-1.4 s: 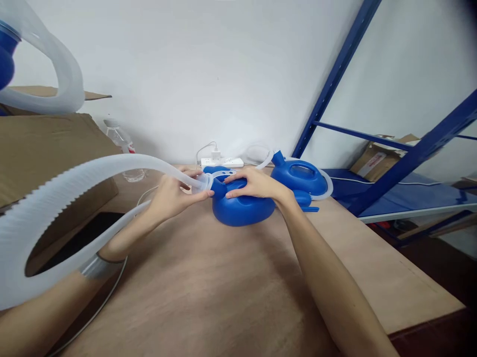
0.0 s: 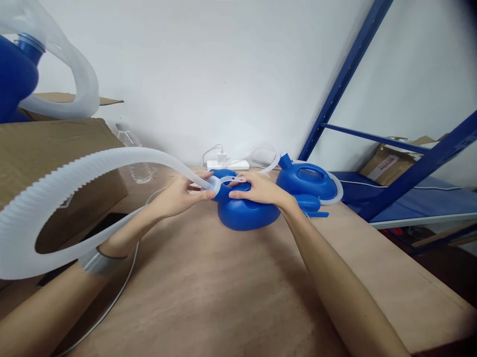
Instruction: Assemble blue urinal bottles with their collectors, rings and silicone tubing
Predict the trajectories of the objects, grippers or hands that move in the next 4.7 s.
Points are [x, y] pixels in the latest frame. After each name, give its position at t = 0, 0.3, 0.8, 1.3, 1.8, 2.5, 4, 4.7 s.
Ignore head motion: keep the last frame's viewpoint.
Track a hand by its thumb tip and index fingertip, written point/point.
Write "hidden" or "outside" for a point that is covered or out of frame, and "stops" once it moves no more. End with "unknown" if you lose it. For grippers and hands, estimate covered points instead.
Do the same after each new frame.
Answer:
blue urinal bottle: [248, 208] [248, 210] [250, 213] [248, 226] stops
translucent corrugated tube with cap: [82, 171] [81, 176] [82, 185] [86, 185] [89, 185] [85, 185] [95, 164] [92, 165]
right hand: [227, 192]/[227, 187] [231, 178]/[230, 188] [226, 183]/[233, 194] [214, 186]/[233, 199] [222, 188]/[224, 197] [224, 195]/[221, 197] [222, 197]/[228, 200] [224, 201]/[227, 196]

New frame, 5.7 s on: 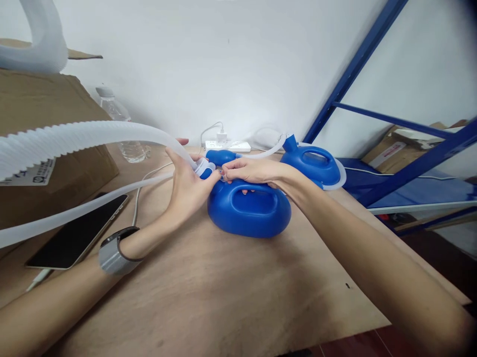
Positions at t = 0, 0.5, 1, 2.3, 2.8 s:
blue urinal bottle: [249, 208] [250, 210] [252, 210] [221, 196] [212, 196]
translucent corrugated tube with cap: [71, 137] [73, 165] [75, 177] [51, 131] [50, 140]
left hand: [218, 169]/[194, 144] [220, 169]/[197, 144] [221, 169]/[191, 143] [200, 152]/[182, 143] [192, 151]/[181, 145]
right hand: [223, 180]/[234, 182] [223, 181]/[231, 184] [222, 174]/[225, 178] [306, 198]/[305, 185] [299, 176]/[306, 157]

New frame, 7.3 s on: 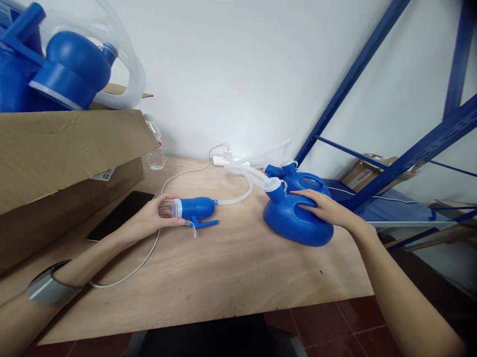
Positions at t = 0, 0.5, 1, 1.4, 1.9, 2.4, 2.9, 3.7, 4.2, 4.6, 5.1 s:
translucent corrugated tube with cap: [240, 170] [240, 170] [240, 170] [240, 170] [240, 170] [240, 170] [244, 173] [246, 174] [249, 171] [249, 172] [250, 177]
blue collector with handle: [197, 208] [206, 222] [211, 233] [215, 228] [214, 218] [218, 216] [224, 215] [223, 215] [222, 218] [219, 214] [210, 209]
translucent lid with strap: [177, 208] [188, 224] [195, 233] [189, 233] [185, 247] [170, 236] [183, 211] hidden hidden hidden [192, 231]
white silicone ring: hidden hidden hidden [201, 222] [202, 216] [208, 215] [206, 213] [202, 213] [203, 222] [198, 215] [184, 217]
left hand: [187, 220]/[180, 201] [195, 239]/[188, 214] [200, 244]/[197, 222] [200, 235]/[185, 229] [198, 245]/[180, 253] [189, 234]/[186, 227] [209, 205]/[205, 191] [225, 216]/[218, 208] [220, 229]/[219, 208] [221, 220]/[214, 204] [206, 197]/[202, 205]
right hand: [297, 203]/[289, 192] [214, 239]/[199, 208] [212, 255]/[199, 217] [214, 247]/[206, 211] [216, 235]/[210, 206] [216, 238]/[218, 202] [244, 214]/[235, 195] [239, 206]/[233, 210] [235, 204]/[230, 212] [235, 202]/[228, 207] [238, 203]/[229, 204]

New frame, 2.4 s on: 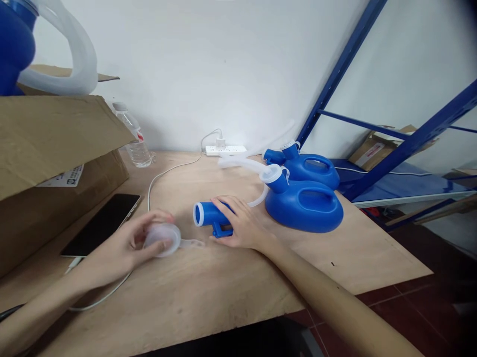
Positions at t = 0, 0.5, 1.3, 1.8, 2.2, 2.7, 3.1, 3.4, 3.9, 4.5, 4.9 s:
translucent corrugated tube with cap: [237, 162] [237, 161] [240, 162] [243, 158] [243, 159] [243, 165] [243, 168] [244, 168] [239, 164] [239, 165] [236, 169]
blue collector with handle: [212, 213] [217, 211] [215, 212] [215, 217] [209, 213] [200, 207] [197, 207] [195, 207] [204, 209] [200, 210] [200, 224]
translucent lid with strap: [162, 239] [174, 211] hidden hidden hidden [181, 235] stops
white silicone ring: [198, 214] [196, 212] [190, 213] [192, 223] [185, 217] [171, 219] [168, 219] [166, 218] [175, 212] [172, 219] hidden
left hand: [174, 241]/[173, 232] [197, 203]/[194, 187] [217, 214]/[210, 205] [212, 230]/[211, 205] [212, 220]/[204, 201] [193, 194]/[192, 203] unknown
right hand: [211, 238]/[209, 198] [242, 207]/[230, 188] [235, 200]/[229, 204] [230, 197]/[226, 207] [230, 195]/[223, 201] [232, 197]/[222, 199] [235, 199]/[220, 196] [235, 199]/[221, 200] [230, 195]/[224, 199] [229, 210]/[230, 194] [220, 217]/[223, 211]

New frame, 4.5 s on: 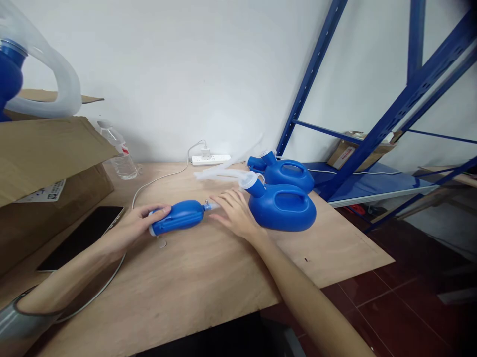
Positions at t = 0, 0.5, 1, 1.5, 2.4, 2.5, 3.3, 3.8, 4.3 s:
blue collector with handle: [180, 216] [179, 230] [177, 237] [179, 237] [178, 224] [175, 216] [172, 233] [170, 228] [172, 224]
white silicone ring: [152, 227] hidden hidden hidden hidden hidden [149, 234] [142, 223] [145, 217]
left hand: [173, 207]/[176, 212] [201, 219]/[203, 214] [203, 215]/[203, 221] [203, 212]/[197, 223] [195, 220]/[194, 207] [176, 213]/[174, 198] [173, 234]/[165, 222] [163, 210]/[154, 227] [165, 210]/[161, 219]
right hand: [209, 215]/[210, 200] [201, 223]/[205, 217] [201, 226]/[206, 221] [203, 227]/[206, 221] [204, 221]/[209, 214] [204, 218]/[208, 210] [198, 229]/[198, 225] [200, 229]/[198, 221] [199, 224]/[199, 218]

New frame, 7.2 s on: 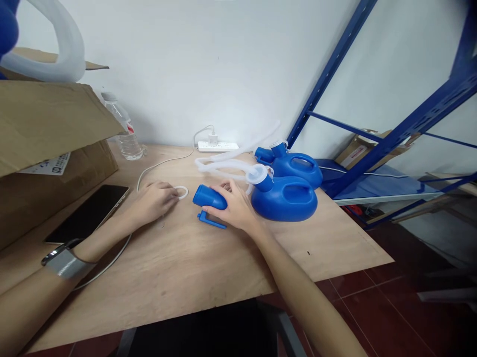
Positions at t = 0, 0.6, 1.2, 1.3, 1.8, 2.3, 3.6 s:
translucent corrugated tube with cap: [220, 165] [220, 165] [204, 164] [204, 164] [218, 162] [236, 160] [226, 159]
blue collector with handle: [210, 199] [198, 194] [200, 197] stops
white silicone ring: [180, 192] [170, 187] stops
left hand: [177, 197]/[179, 199] [162, 191]/[167, 193] [259, 186]/[260, 164] [266, 190]/[264, 165] [266, 187]/[258, 164] [220, 177]/[229, 168] [268, 189]/[255, 187]
right hand: [203, 208]/[208, 187] [192, 194]/[196, 184] [270, 170]/[265, 177] [271, 172]/[265, 177] [271, 167]/[276, 154] [266, 178]/[264, 178] [254, 189]/[261, 179]

